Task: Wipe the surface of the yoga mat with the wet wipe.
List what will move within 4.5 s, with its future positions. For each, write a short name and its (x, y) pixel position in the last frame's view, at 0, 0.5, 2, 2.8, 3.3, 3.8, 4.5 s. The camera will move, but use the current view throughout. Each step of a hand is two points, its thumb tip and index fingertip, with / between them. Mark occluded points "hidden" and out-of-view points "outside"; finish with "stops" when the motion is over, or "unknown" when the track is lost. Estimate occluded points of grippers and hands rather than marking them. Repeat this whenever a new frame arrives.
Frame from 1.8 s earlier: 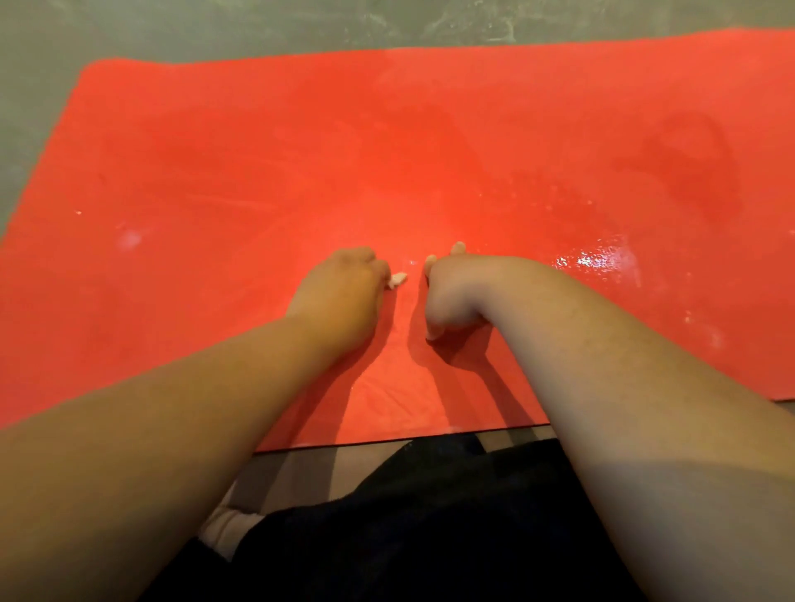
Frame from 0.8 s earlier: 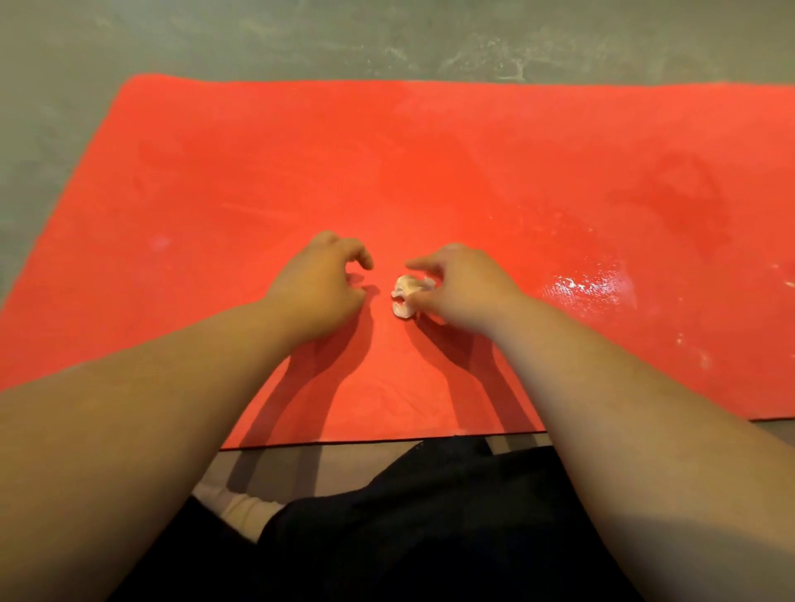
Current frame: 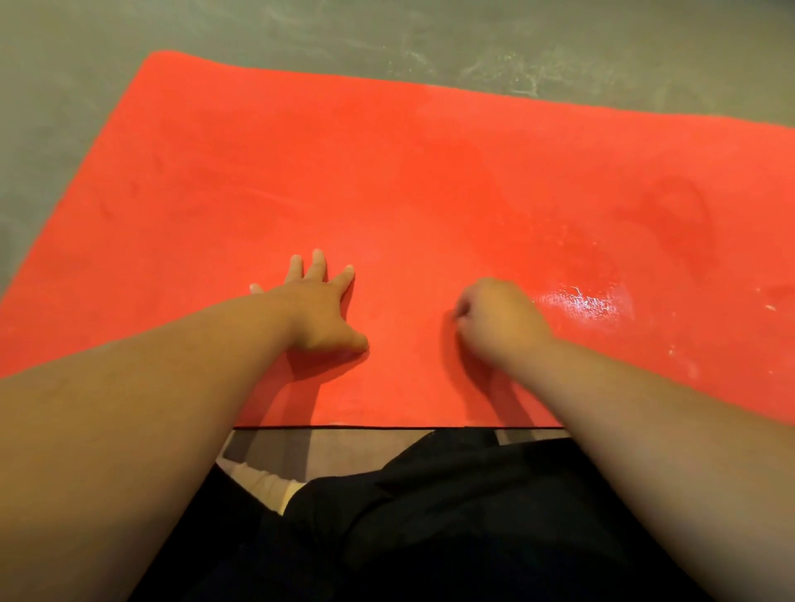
crumpled white wet wipe: (462, 310) (534, 301) (540, 291) (497, 291) (492, 292) (464, 276) (428, 267)
left hand: (367, 349)/(353, 263) (413, 366)/(396, 279) (418, 371)/(404, 279) (417, 370)/(407, 277) (417, 372)/(407, 277) (397, 358)/(391, 268) (397, 350)/(367, 248)
right hand: (471, 314)/(466, 316) (536, 302)/(539, 306) (545, 287)/(546, 291) (498, 284)/(484, 284) (488, 289)/(479, 285) (455, 275)/(455, 276) (424, 263)/(422, 264)

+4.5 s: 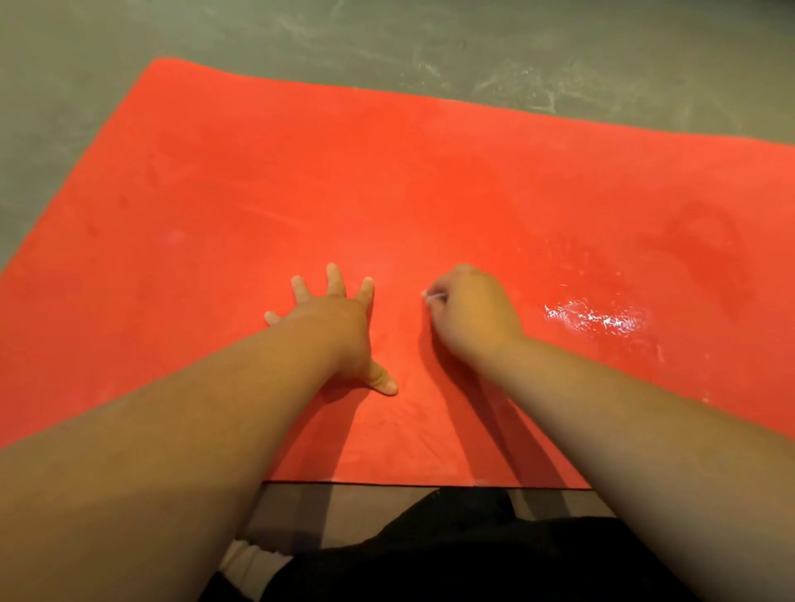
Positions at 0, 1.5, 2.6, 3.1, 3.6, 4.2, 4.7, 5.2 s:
crumpled white wet wipe: (436, 297) (505, 430) (536, 442) (577, 443) (533, 359) (577, 303) (552, 271) (531, 237)
left hand: (399, 391)/(370, 274) (509, 425)/(512, 430) (531, 433)/(541, 431) (573, 442)/(577, 443) (470, 323)/(476, 306) (423, 347)/(418, 270) (389, 275)/(373, 244) (378, 262)/(363, 227)
right hand: (432, 293)/(429, 293) (580, 410)/(559, 321) (607, 369)/(590, 325) (624, 342)/(615, 337) (536, 326)/(533, 337) (589, 313)/(582, 308) (561, 270)/(555, 269) (535, 235)/(531, 235)

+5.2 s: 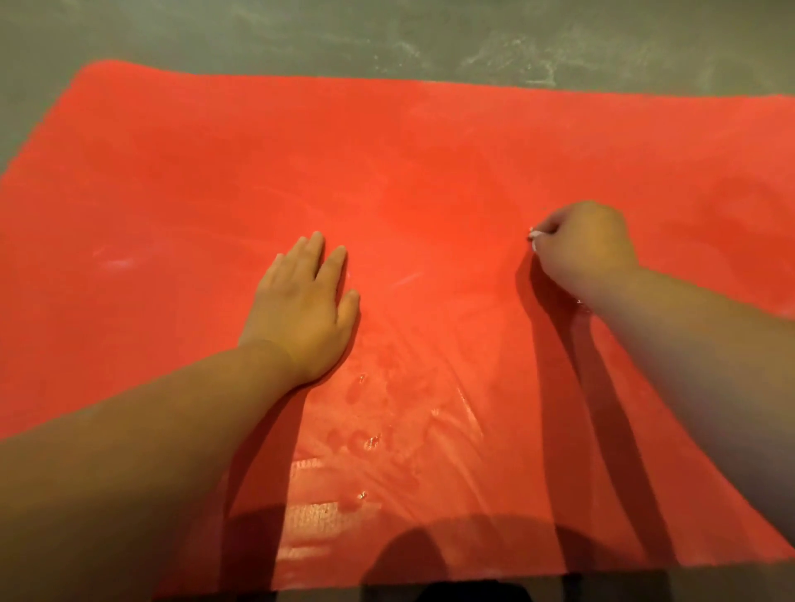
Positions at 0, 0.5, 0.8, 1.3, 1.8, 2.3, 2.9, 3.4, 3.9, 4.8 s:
crumpled white wet wipe: (537, 237) (524, 218) (370, 252) (412, 219) (409, 210) (410, 206) (500, 192) (504, 190) (504, 171) (481, 149)
left hand: (351, 285)/(334, 241) (342, 283)/(334, 240) (345, 282)/(336, 242) (345, 285)/(337, 239) (322, 276)/(326, 243) (328, 263)/(321, 233) (330, 257)/(323, 220) (334, 257)/(327, 219) (302, 192)/(296, 166) (299, 190)/(299, 163)
right hand: (541, 235)/(536, 234) (528, 216)/(526, 212) (393, 257)/(375, 257) (423, 220)/(409, 217) (421, 212)/(408, 210) (426, 211)/(409, 211) (506, 194)/(494, 189) (514, 193)/(505, 191) (507, 171)/(503, 168) (493, 152)/(485, 148)

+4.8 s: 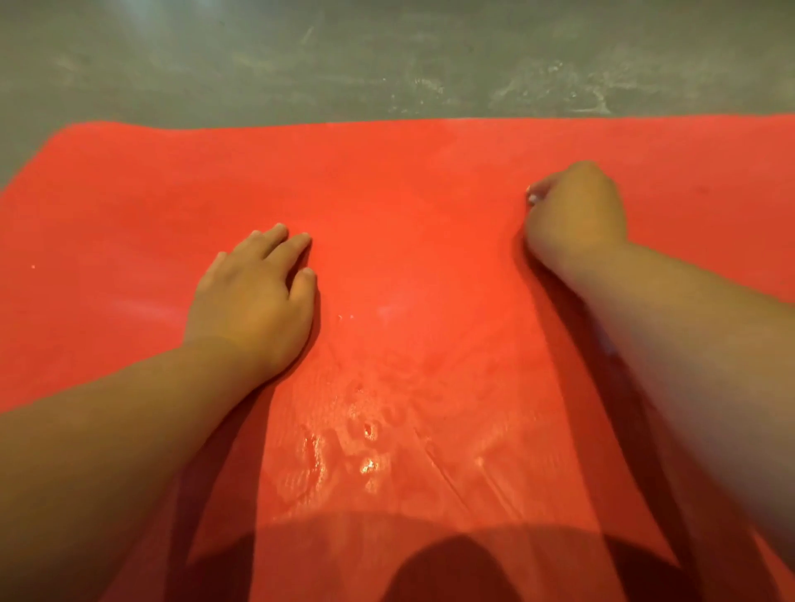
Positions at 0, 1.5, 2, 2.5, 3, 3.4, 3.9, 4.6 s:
crumpled white wet wipe: (533, 196) (354, 230) (426, 233) (467, 201) (466, 158) hidden hidden (487, 154)
left hand: (303, 266)/(304, 229) (359, 239)/(364, 203) (433, 228)/(433, 225) (468, 194)/(469, 190) (460, 155)/(460, 152) (394, 125)/(389, 123) (384, 122)/(384, 121) (475, 157)/(482, 150)
right hand: (551, 200)/(538, 195) (477, 206)/(480, 175) (485, 186)/(468, 173) (491, 176)/(479, 153) (500, 176)/(487, 152) (498, 177)/(490, 146) (498, 177)/(492, 144) (502, 177)/(503, 142)

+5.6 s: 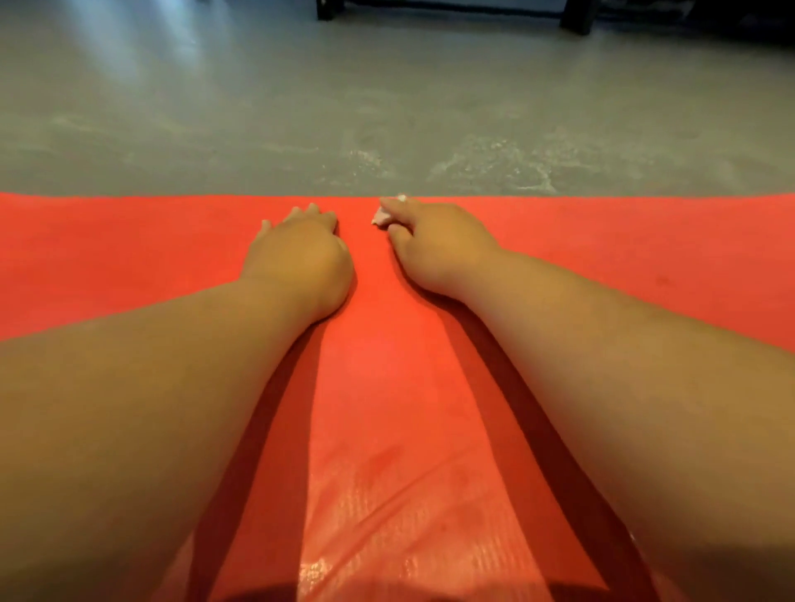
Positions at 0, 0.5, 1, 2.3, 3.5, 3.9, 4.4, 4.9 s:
crumpled white wet wipe: (386, 215) (445, 202) hidden (635, 298) (561, 528) (706, 591) outside outside
left hand: (325, 240)/(328, 227) (328, 241)/(335, 229) (329, 240)/(340, 213) (408, 417)/(404, 332) outside/(413, 479) outside outside outside
right hand: (392, 226)/(373, 204) (460, 197)/(462, 200) (487, 202)/(483, 203) (655, 305)/(658, 305) (593, 559)/(544, 513) outside/(713, 582) outside outside

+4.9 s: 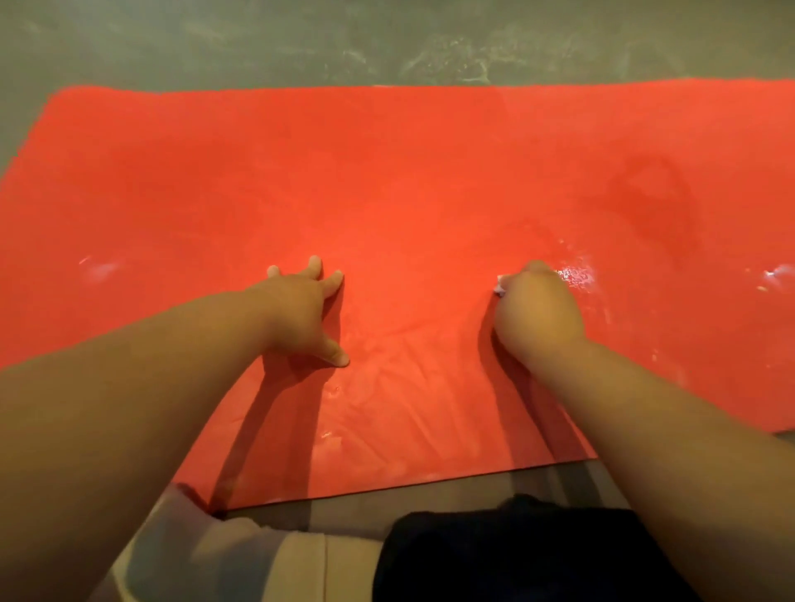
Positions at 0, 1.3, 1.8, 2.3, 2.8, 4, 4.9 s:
crumpled white wet wipe: (501, 285) (444, 384) (383, 440) (359, 454) (525, 430) (582, 410) (685, 423)
left hand: (345, 362)/(341, 264) (339, 446)/(353, 319) (336, 439)/(353, 310) (338, 438)/(350, 314) (394, 446)/(381, 388) (585, 430)/(566, 422) (687, 424)/(674, 417)
right hand: (514, 292)/(502, 288) (447, 380)/(453, 380) (389, 433)/(394, 429) (369, 451)/(368, 447) (528, 447)/(536, 442) (713, 412)/(697, 362) (763, 400)/(737, 362)

